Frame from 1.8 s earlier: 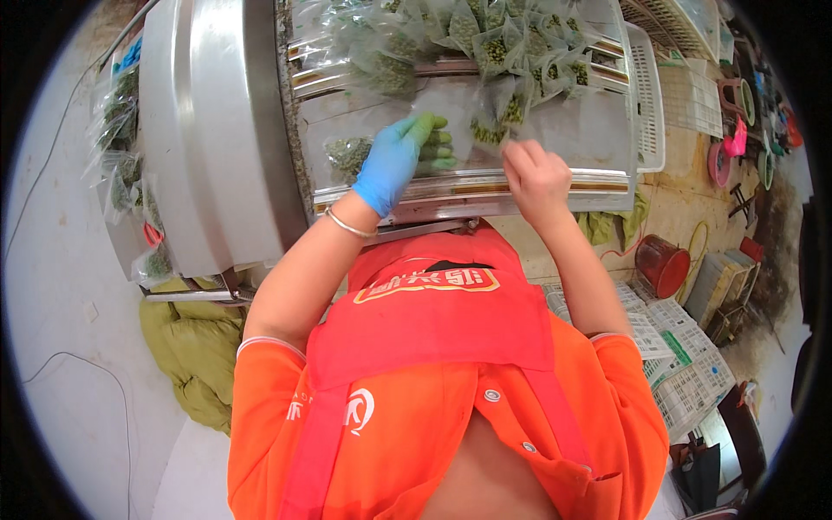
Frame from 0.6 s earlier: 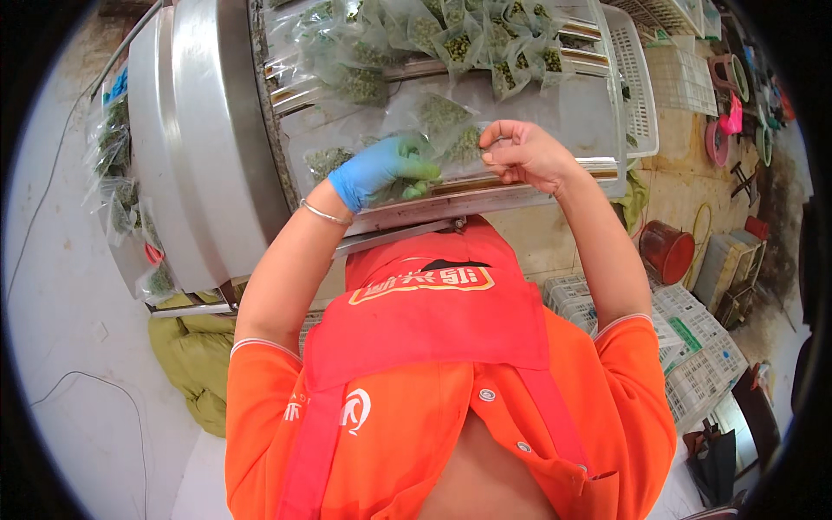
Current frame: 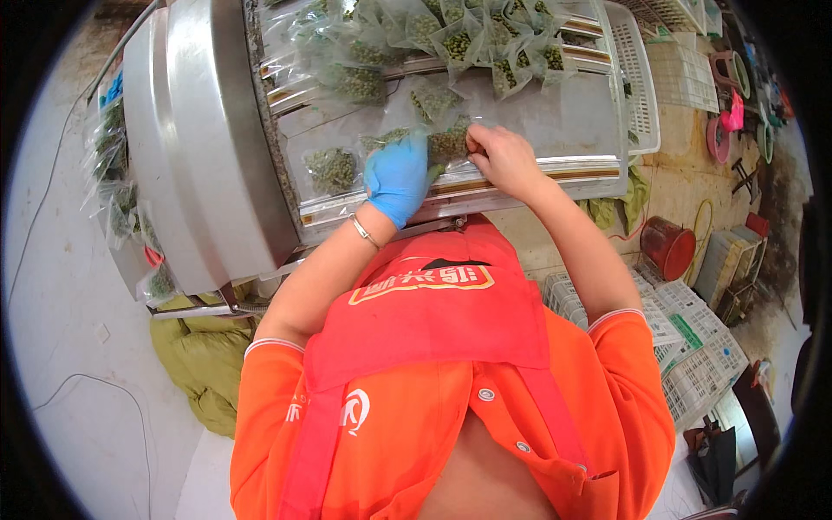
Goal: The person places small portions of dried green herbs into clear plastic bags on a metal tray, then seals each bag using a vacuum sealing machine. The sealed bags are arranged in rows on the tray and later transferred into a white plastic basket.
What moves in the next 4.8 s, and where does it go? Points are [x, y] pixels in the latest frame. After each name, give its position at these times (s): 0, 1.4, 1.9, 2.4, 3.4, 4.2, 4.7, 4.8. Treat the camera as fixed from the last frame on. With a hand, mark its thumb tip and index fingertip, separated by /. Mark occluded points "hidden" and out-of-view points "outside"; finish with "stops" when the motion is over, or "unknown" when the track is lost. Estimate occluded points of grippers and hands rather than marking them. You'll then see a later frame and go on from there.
clear bag of green herbs: [447, 142] hidden hidden hidden [414, 157] stops
clear bag of green herbs: hidden hidden hidden hidden [540, 97] [515, 129] [521, 131] [523, 138]
left hand: [439, 168]/[419, 134] [489, 117]/[494, 134] [483, 165]/[471, 129] [487, 153]/[516, 125] [535, 104]/[539, 120] [532, 158]/[530, 125] [524, 153]/[560, 128] [529, 159]/[561, 133]
right hand: [475, 156]/[476, 147] [551, 148]/[545, 135] [530, 152]/[532, 139] [523, 188]/[527, 168] [595, 107]/[593, 98] [572, 159]/[578, 144] [572, 174]/[576, 166] [576, 178]/[578, 170]

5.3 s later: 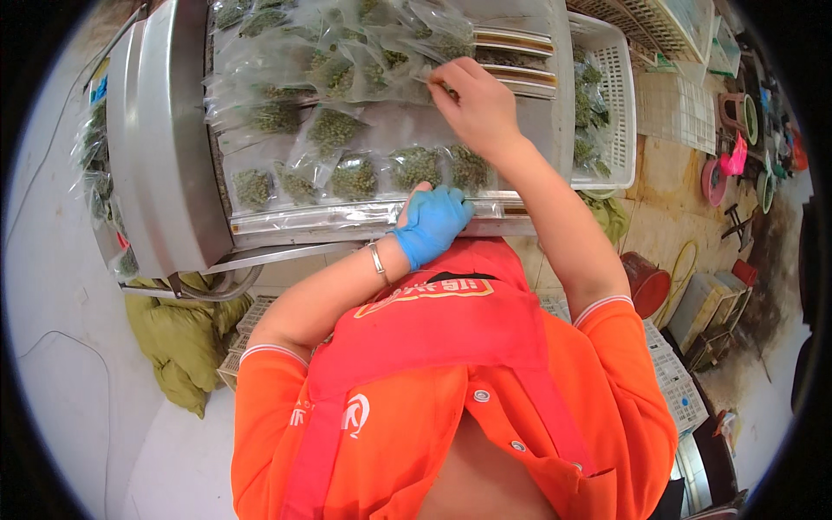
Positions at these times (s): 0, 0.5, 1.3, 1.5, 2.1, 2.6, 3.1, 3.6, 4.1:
clear bag of green herbs: [331, 129] [331, 129] [331, 129] [331, 129] [331, 129] [311, 123] [291, 118] [270, 113] [379, 208]
clear bag of green herbs: [442, 88] [504, 130] [513, 158] [516, 153] [507, 173] [507, 173] [507, 173] [507, 173] hidden
clear bag of green herbs: [273, 117] [273, 117] [273, 117] [273, 117] [273, 117] [273, 117] [268, 119] [235, 135] [294, 153]
left hand: [453, 216]/[454, 212] [488, 142]/[483, 155] [495, 182]/[523, 165] [489, 177]/[528, 163] [479, 227]/[497, 212] [290, 179]/[269, 171] [251, 121]/[246, 117] [219, 130]/[214, 127] [288, 137]/[283, 127]
right hand: [432, 91]/[438, 78] [521, 155]/[540, 141] [527, 210]/[535, 191] [523, 221]/[529, 205] [528, 192]/[535, 175] [322, 157]/[305, 148] [276, 110]/[272, 96] [269, 107]/[265, 98] [323, 149]/[324, 116]

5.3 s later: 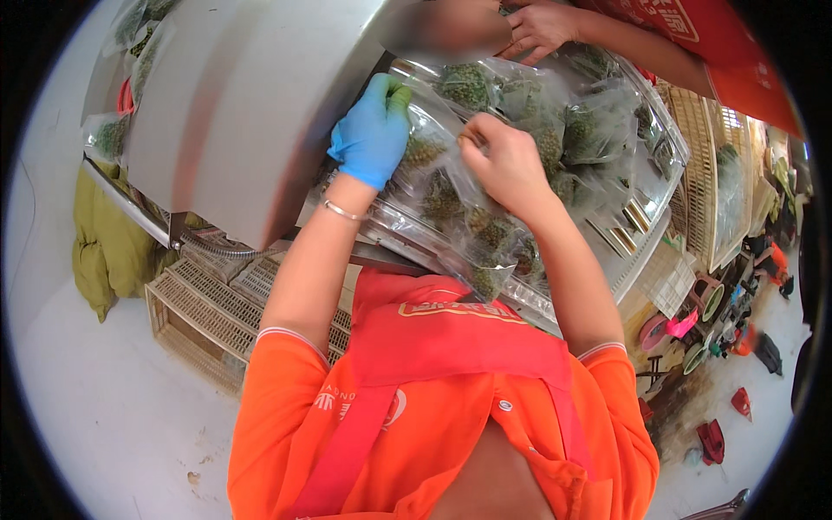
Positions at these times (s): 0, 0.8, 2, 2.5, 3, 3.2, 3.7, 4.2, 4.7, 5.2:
clear bag of green herbs: [420, 149] hidden [397, 110] stops
clear bag of green herbs: hidden hidden [562, 181] [510, 157] [486, 182] [456, 169] [458, 168] [457, 162] [462, 159] [444, 139]
clear bag of green herbs: hidden hidden hidden [536, 203] [530, 235] [515, 231] [512, 216] [513, 211] [511, 197] [522, 184]
clear bag of green herbs: hidden hidden hidden hidden hidden [538, 240] [536, 224] [539, 218] [534, 207] [539, 206]
left hand: [406, 92]/[397, 93] [426, 154]/[433, 120] [541, 180]/[540, 165] [500, 143]/[502, 129] [485, 147]/[488, 137] [459, 133]/[454, 120] [458, 184]/[481, 145] [459, 177]/[481, 143] [463, 170]/[481, 135] [519, 155]/[519, 145]
right hand: [466, 139]/[468, 134] [476, 119]/[475, 106] [576, 210]/[582, 203] [544, 169]/[552, 160] [527, 178]/[530, 175] [501, 170]/[506, 170] [517, 150]/[532, 146] [517, 153]/[527, 151] [528, 129]/[536, 128] [565, 180]/[567, 174]

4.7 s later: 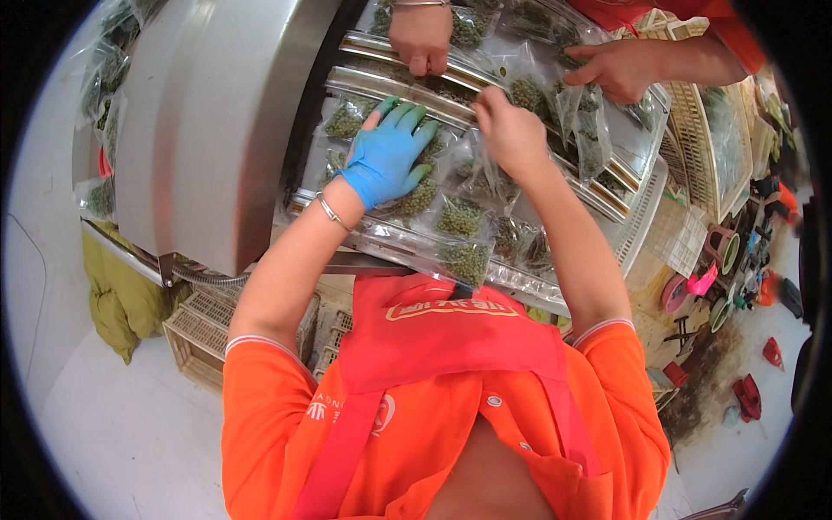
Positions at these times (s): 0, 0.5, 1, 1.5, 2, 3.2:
clear bag of green herbs: [421, 152] [399, 136] stops
clear bag of green herbs: [476, 179] [484, 165] [483, 139] [461, 182] [469, 176] hidden
clear bag of green herbs: [502, 186] [506, 183] [499, 179] [519, 211] [522, 202] [510, 208]
left hand: [423, 163]/[432, 124] [475, 136]/[474, 125] [464, 124]/[465, 117] [452, 149]/[453, 131] [459, 188]/[484, 156] [507, 164]/[506, 153]
right hand: [479, 107]/[488, 104] [527, 151]/[531, 144] [536, 153]/[537, 147] [492, 171]/[503, 170] [520, 153]/[532, 149] [550, 199]/[550, 200]

